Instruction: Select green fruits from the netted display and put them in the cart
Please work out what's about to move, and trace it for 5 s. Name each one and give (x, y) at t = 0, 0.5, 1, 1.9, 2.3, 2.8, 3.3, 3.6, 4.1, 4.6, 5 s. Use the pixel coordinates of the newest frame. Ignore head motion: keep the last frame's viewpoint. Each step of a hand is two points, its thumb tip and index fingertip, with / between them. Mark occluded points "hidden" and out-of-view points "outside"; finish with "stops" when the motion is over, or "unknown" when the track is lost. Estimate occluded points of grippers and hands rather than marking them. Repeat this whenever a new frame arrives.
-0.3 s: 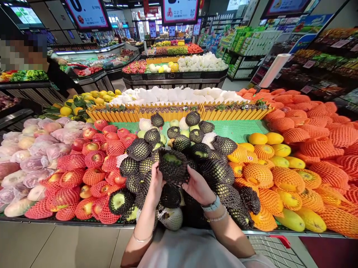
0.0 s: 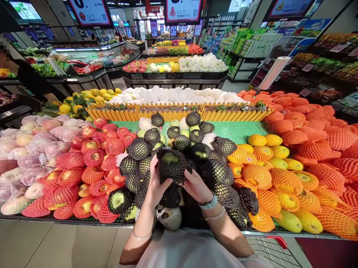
green apple: (171, 165) (167, 170) (159, 173) (183, 168) (187, 168) (172, 184) (168, 178) (165, 177) (170, 179) (169, 181) (166, 180)
black foam net: (171, 167) (169, 170) (160, 173) (183, 169) (187, 171) (173, 186) (168, 178) (165, 177) (170, 179) (169, 181) (166, 180)
left hand: (170, 176)/(159, 157) (177, 181)/(144, 160) (173, 180)/(128, 162) (180, 176)/(169, 160) (169, 185)/(169, 169) (163, 185)/(170, 166) unknown
right hand: (183, 170)/(175, 167) (182, 172)/(180, 178) (178, 171)/(179, 174) (190, 173)/(192, 159) (190, 176)/(200, 153) (185, 178)/(180, 149) (160, 198)/(177, 162) (172, 184)/(166, 175) (172, 181)/(170, 167) (183, 187)/(175, 182) (178, 183)/(169, 167)

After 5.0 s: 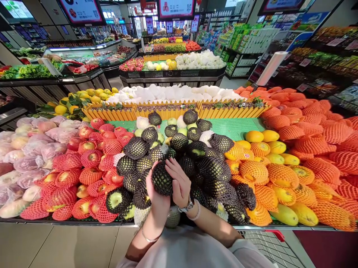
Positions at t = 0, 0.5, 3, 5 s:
green apple: (163, 179) (170, 181) hidden hidden
black foam net: (163, 179) (170, 181) hidden hidden
left hand: (153, 174)/(156, 167) (154, 175)/(159, 167) (123, 185)/(127, 179) unknown
right hand: (174, 182)/(164, 166) (187, 192)/(191, 165) (240, 193)/(240, 186) (153, 135)/(154, 135)

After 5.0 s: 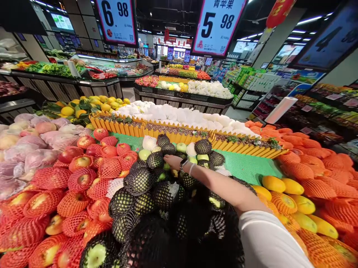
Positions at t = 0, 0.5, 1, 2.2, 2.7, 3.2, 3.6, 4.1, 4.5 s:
green apple: hidden hidden (183, 157) (227, 247) (220, 255) (210, 232) (211, 248) (201, 250) (200, 255)
black foam net: hidden hidden (158, 248) (183, 252) (196, 260) (186, 244) (196, 250) (200, 248) (203, 256)
right hand: (161, 162)/(162, 160) (166, 171)/(163, 166) (184, 168)/(181, 151) outside/(229, 220) (233, 260)/(211, 223) (229, 231)/(204, 214) (222, 254)/(204, 223) (220, 258)/(201, 224) (218, 252)/(199, 234)

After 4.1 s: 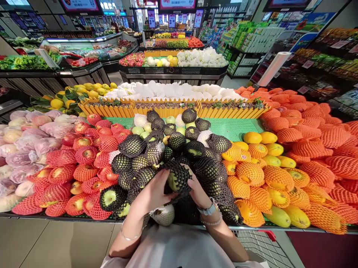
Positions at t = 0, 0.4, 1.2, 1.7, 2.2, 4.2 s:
green apple: (177, 179) (176, 181) (177, 170) (176, 176) (160, 177) (164, 181)
black foam net: (177, 178) (179, 181) (176, 174) (176, 176) (159, 180) (164, 181)
left hand: (171, 188)/(175, 173) (164, 170)/(167, 173) (174, 188)/(174, 184) (175, 189)/(173, 167) (146, 184)/(157, 167) unknown
right hand: (186, 178)/(179, 166) (188, 177)/(178, 172) (191, 164)/(175, 165) (189, 169)/(177, 164) (181, 177)/(177, 163) (167, 182)/(161, 161)

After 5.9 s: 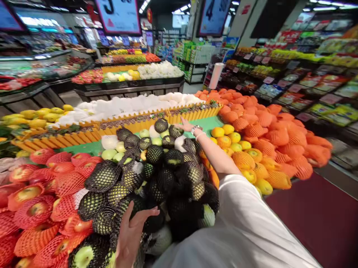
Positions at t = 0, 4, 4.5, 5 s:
bunch of black foam nets: hidden outside outside (260, 221)

